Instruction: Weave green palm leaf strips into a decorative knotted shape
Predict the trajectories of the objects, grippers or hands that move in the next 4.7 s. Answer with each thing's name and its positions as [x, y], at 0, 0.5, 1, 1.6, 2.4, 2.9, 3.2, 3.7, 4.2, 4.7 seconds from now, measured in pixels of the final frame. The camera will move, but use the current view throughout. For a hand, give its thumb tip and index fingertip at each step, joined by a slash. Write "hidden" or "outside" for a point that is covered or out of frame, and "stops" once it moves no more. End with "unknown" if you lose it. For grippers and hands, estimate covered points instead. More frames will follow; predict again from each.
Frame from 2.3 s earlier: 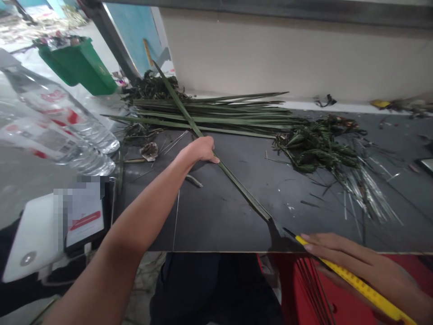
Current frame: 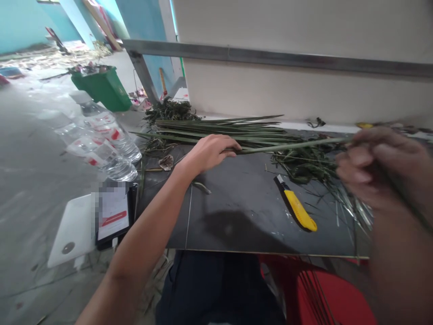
yellow utility knife: [296, 206] [296, 206] [296, 206] [296, 206] [297, 205] [277, 191] [267, 182] [278, 158] [251, 178] [249, 178]
long green palm leaf strip: [284, 147] [308, 103] [247, 112] [229, 169] [223, 171] stops
left hand: [235, 151]/[241, 150] [254, 141]/[256, 135] [253, 113]/[251, 121] [232, 170]/[228, 167] [227, 176]/[225, 169] [226, 176]/[224, 172] [226, 176]/[223, 170] [226, 175]/[222, 168] stops

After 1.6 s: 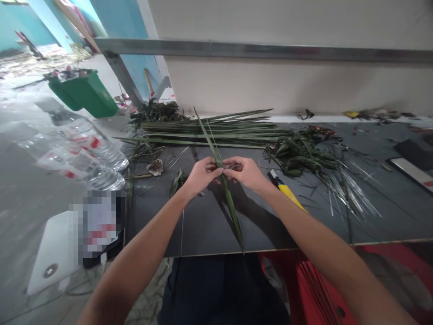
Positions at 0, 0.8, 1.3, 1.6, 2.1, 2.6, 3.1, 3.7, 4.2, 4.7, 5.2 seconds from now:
yellow utility knife: [286, 190] [290, 199] [269, 187] [258, 179] [264, 155] [240, 177] [238, 178] [237, 178] [234, 180] [232, 181] [236, 179]
left hand: [224, 170]/[220, 167] [220, 177]/[217, 169] [220, 176]/[217, 173] [220, 177]/[216, 171] [219, 176]/[214, 168] [217, 176]/[217, 165] [218, 175]/[217, 167] [218, 174]/[218, 167] [218, 175]/[216, 164] [218, 172]/[216, 166] [225, 175]/[219, 167]
right hand: [222, 172]/[222, 165] [275, 185]/[281, 183] [261, 176]/[268, 166] [253, 163]/[251, 163] [253, 153]/[249, 161] [230, 174]/[231, 171] [232, 176]/[231, 170] [231, 178]/[229, 172] [229, 179]/[227, 172] [227, 182]/[226, 173] [231, 179]/[227, 172]

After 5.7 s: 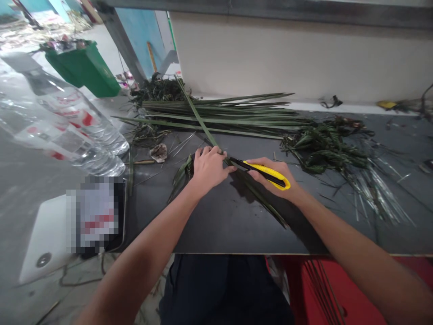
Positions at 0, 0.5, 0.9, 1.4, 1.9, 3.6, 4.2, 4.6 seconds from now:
yellow utility knife: [266, 173] [271, 182] [275, 187] [292, 176] [281, 175] [272, 173] stops
long green palm leaf strip: [224, 157] [225, 158] [225, 159] [227, 160] [219, 157] [225, 136] [250, 73] [242, 112]
left hand: [235, 167]/[228, 157] [235, 166]/[227, 156] [235, 166]/[227, 156] [233, 168]/[234, 158] [215, 160]/[226, 156] [214, 130]/[224, 132] [256, 76]/[250, 71] [252, 99]/[243, 104]
right hand: [251, 175]/[245, 165] [257, 182]/[250, 172] [258, 185]/[252, 175] [273, 172]/[269, 162] [286, 176]/[267, 172] unknown

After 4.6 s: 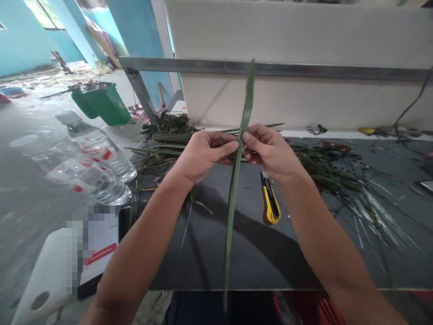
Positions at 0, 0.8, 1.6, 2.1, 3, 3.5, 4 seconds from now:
long green palm leaf strip: [239, 152] [233, 165] [233, 159] [227, 150] [235, 158] [232, 157] [218, 146]
left hand: [247, 143]/[240, 144] [230, 160]/[232, 159] [232, 158]/[228, 165] [228, 150]/[224, 157] [236, 164]/[226, 171] [232, 158]/[222, 170] [223, 143]/[224, 151]
right hand: [241, 134]/[244, 141] [226, 154]/[235, 157] [227, 157]/[234, 158] [235, 148]/[241, 148] [237, 142]/[240, 144] [235, 153]/[238, 160] [246, 141]/[247, 147]

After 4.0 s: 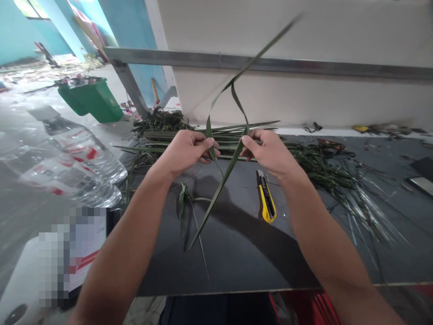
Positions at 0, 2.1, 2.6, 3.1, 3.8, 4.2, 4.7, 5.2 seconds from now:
long green palm leaf strip: [212, 144] [158, 123] [150, 117] [165, 151] [190, 165] [218, 171] [227, 192] [231, 193]
long green palm leaf strip: hidden [317, 147] [343, 141] [374, 134] [285, 149] [240, 165] [236, 179] [234, 185]
left hand: [217, 140]/[218, 149] [162, 124]/[153, 118] [142, 102]/[141, 126] [168, 139]/[165, 137] [209, 160]/[203, 166] [228, 164]/[224, 173] [233, 183]/[232, 192] [237, 187]/[231, 200]
right hand: [241, 138]/[242, 145] [325, 151]/[317, 152] unknown

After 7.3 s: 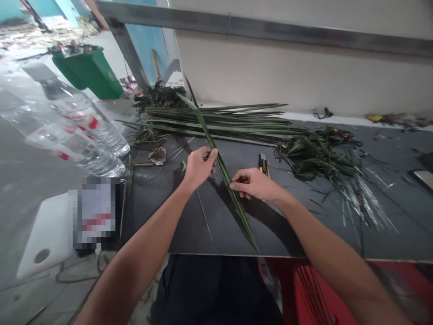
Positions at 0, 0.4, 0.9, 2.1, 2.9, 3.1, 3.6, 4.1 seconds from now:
long green palm leaf strip: [216, 156] [223, 165] [224, 169] [221, 170] [224, 169] [231, 176] [223, 174] [217, 172]
long green palm leaf strip: [223, 170] [228, 174] [231, 173] [230, 170] [232, 166] [229, 157] [234, 170] [232, 144]
left hand: [217, 151]/[216, 157] [229, 157]/[223, 161] [230, 160]/[226, 163] [231, 160]/[227, 161] [232, 156]/[227, 158] [240, 165]/[235, 165] [232, 164]/[230, 169] [228, 160]/[224, 167]
right hand: [226, 190]/[234, 187] [226, 183]/[233, 181] [231, 177]/[238, 183] [230, 175]/[234, 175] [237, 169]/[237, 170] [235, 169]/[238, 171] [242, 165]/[244, 168] [256, 158]/[257, 159]

